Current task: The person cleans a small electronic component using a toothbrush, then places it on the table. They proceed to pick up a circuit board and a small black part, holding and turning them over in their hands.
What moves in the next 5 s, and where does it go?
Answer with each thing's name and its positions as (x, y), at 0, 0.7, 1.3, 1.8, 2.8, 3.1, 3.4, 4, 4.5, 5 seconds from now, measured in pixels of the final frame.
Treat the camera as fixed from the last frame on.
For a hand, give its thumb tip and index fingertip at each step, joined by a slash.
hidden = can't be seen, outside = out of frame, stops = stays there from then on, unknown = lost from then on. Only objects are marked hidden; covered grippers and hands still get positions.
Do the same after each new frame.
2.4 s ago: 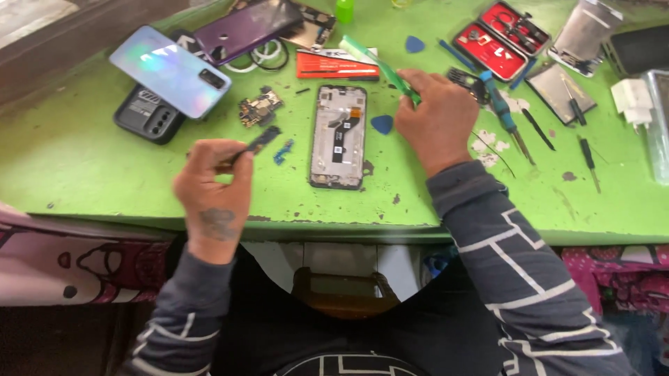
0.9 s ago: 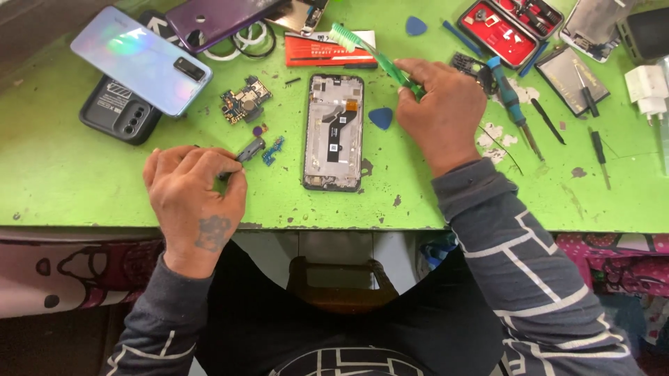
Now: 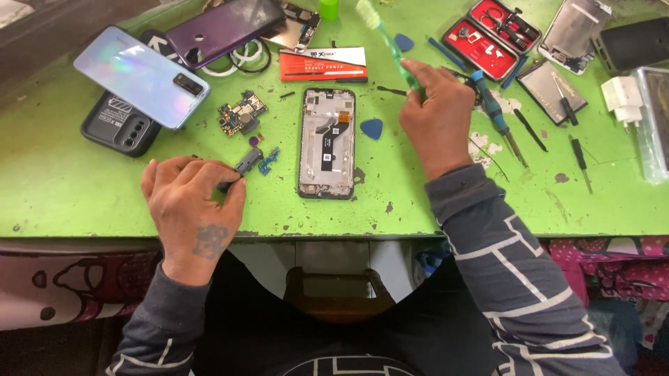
green toothbrush: (394, 49) (393, 51) (391, 60) (391, 66) (382, 36) stops
left hand: (239, 180)/(235, 185) (241, 181)/(235, 183) (238, 174)/(228, 176) (216, 168)/(210, 174) (334, 141)/(325, 135) (341, 117)/(338, 98) (328, 124)/(335, 106) (335, 130)/(342, 120) (336, 128)/(342, 131) (339, 130)/(338, 135)
right hand: (415, 90)/(407, 58) (419, 96)/(404, 71) (408, 98)/(402, 78) (397, 91)/(396, 83) (348, 117)/(351, 111) (349, 114)/(349, 113) (356, 119)/(343, 112) (375, 116)/(345, 119) (381, 122)/(346, 125) (387, 83)/(370, 88)

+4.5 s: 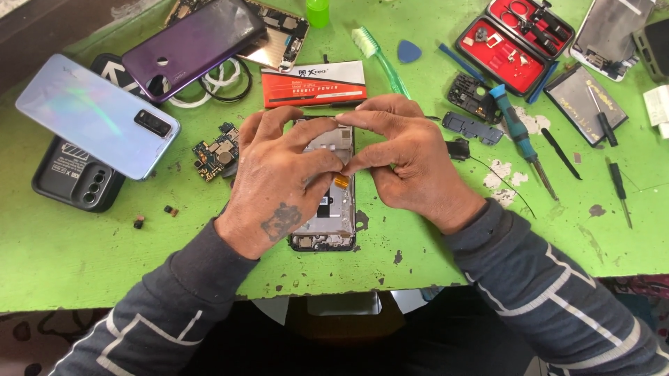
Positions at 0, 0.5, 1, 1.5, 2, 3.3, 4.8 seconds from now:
left hand: (331, 169)/(339, 173) (335, 171)/(335, 177) (343, 174)/(341, 182) (342, 177)/(335, 193) (332, 172)/(329, 193) (320, 178)/(338, 163) (154, 229)/(158, 224)
right hand: (385, 160)/(343, 168) (391, 112)/(370, 123) (391, 116)/(368, 126) (389, 116)/(367, 124) (388, 122)/(368, 125) (383, 128)/(367, 128) (378, 148)/(355, 165)

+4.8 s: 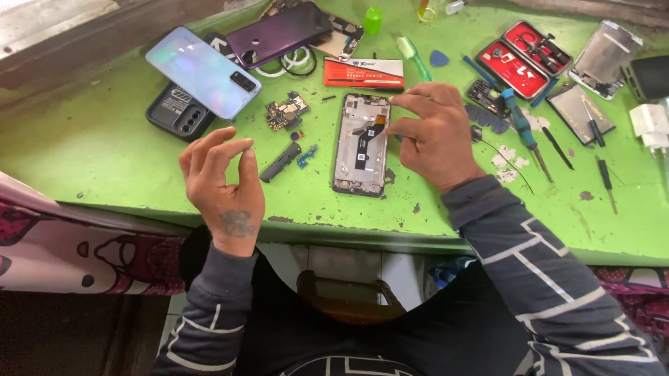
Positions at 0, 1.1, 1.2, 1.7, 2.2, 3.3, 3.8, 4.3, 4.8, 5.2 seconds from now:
left hand: (244, 151)/(251, 145) (251, 146)/(251, 144) (253, 147)/(254, 145) (251, 150)/(254, 146) (263, 142)/(268, 139) outside outside outside outside outside
right hand: (413, 121)/(393, 134) (413, 110)/(403, 106) (409, 108)/(405, 103) (409, 107)/(406, 106) (408, 109)/(405, 108) (382, 108)/(381, 104) (307, 98)/(283, 88) (299, 109)/(286, 100) (305, 110)/(291, 98) (306, 106)/(279, 81)

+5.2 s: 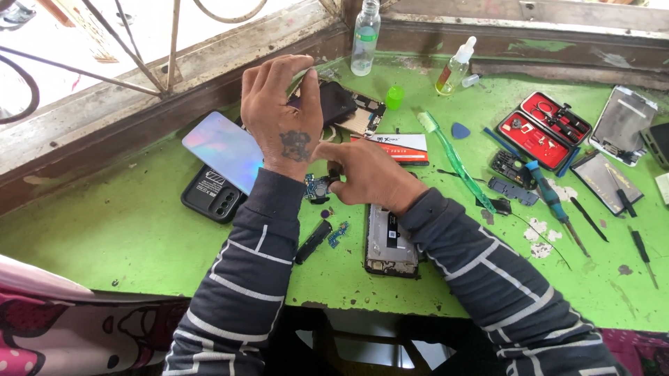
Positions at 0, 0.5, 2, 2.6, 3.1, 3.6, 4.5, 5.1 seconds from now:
phone circuit board: (321, 186) (379, 163) (405, 188) (403, 188) (405, 187) (405, 186) (407, 190) (404, 191)
left hand: (311, 68)/(311, 62) (310, 69)/(313, 69) (250, 237)/(242, 224) (251, 241)/(244, 237) (250, 236)/(247, 235) (252, 237)/(250, 237) (258, 238)/(253, 230) (233, 220)/(242, 212)
right hand: (336, 185)/(309, 161) (387, 164)/(373, 137) (411, 181)/(408, 175) (411, 181)/(408, 175) (410, 181)/(407, 174) (413, 180)/(410, 173) (412, 181)/(409, 174) (409, 183)/(405, 175)

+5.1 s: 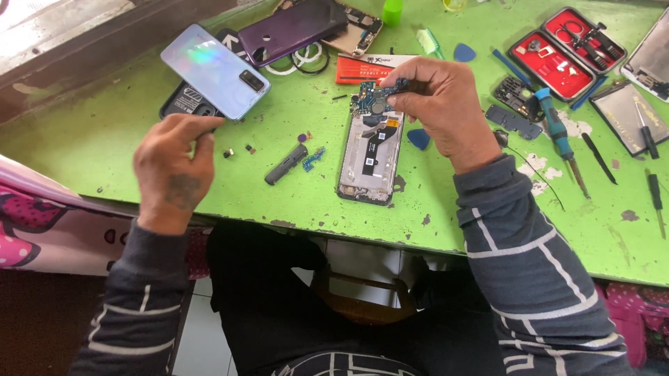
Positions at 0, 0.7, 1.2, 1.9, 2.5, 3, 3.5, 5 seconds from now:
phone circuit board: (376, 98) (373, 102) (374, 101) (380, 98) (400, 77) (400, 77) (399, 79) (432, 32)
tiny black camera module: (228, 154) (228, 155) (214, 138) (324, 65) (368, 17) (388, 44) (387, 48) (389, 51)
left hand: (208, 130)/(216, 121) (228, 154)/(224, 150) (207, 140)/(210, 139) (312, 65)/(314, 59) (359, 28)/(363, 15) (382, 46)/(381, 40) (381, 53)/(382, 39) (386, 58)/(383, 50)
right hand: (387, 95)/(382, 82) (386, 98)/(378, 86) (386, 98)/(380, 87) (390, 96)/(387, 75) (414, 78)/(412, 57) (410, 77)/(413, 56) (410, 79)/(415, 60) (447, 38)/(445, 45)

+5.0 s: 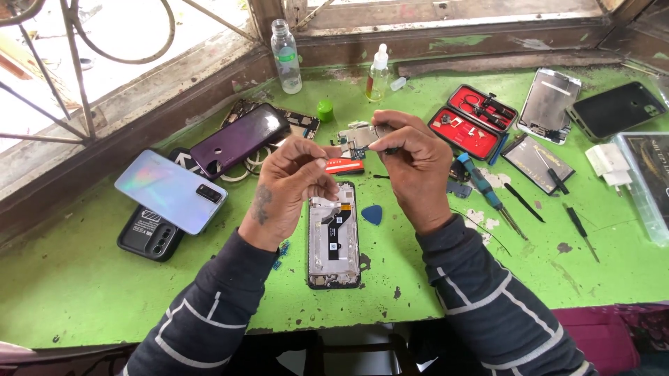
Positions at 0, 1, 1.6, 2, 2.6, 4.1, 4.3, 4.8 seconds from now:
phone circuit board: (359, 138) (343, 153) (347, 153) (352, 150) (352, 150) (370, 137) stops
tiny black camera module: (326, 159) (326, 160) (329, 160) (330, 154) (333, 160) (333, 176) stops
left hand: (326, 161)/(322, 156) (325, 163)/(323, 157) (325, 165)/(326, 158) (327, 164)/(323, 154) (331, 164)/(329, 158) (332, 174)/(332, 174) stops
right hand: (372, 139)/(371, 148) (368, 172)/(346, 155) (361, 157)/(364, 116) (366, 154)/(371, 113) (367, 153)/(373, 111) (385, 142)/(388, 104) stops

